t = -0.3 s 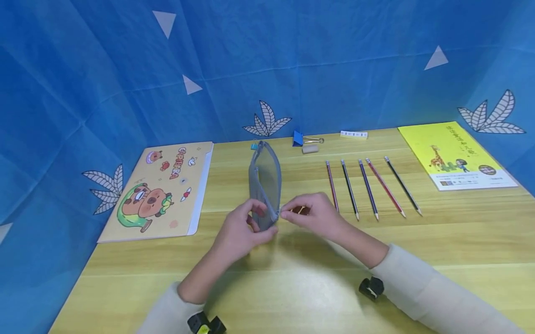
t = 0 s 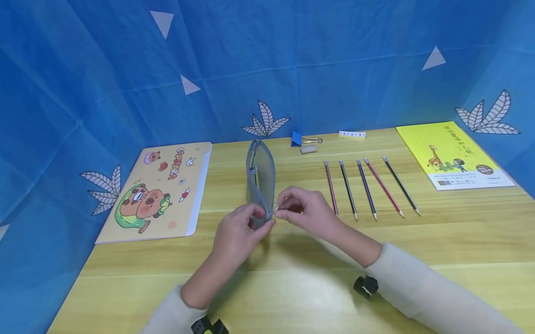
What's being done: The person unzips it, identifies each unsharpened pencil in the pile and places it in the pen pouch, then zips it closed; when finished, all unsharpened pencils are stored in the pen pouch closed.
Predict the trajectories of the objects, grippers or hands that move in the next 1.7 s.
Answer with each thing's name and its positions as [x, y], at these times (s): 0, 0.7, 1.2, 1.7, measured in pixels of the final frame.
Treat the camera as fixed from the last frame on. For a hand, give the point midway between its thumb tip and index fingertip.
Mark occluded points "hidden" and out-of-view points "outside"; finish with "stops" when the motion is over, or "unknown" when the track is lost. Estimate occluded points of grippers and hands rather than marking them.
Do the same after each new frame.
gray mesh pen pouch: [261, 183] [249, 190] [272, 212] [273, 215]
left hand: [270, 220] [264, 231] [259, 266] [252, 268]
right hand: [278, 209] [276, 192] [304, 169] [312, 169]

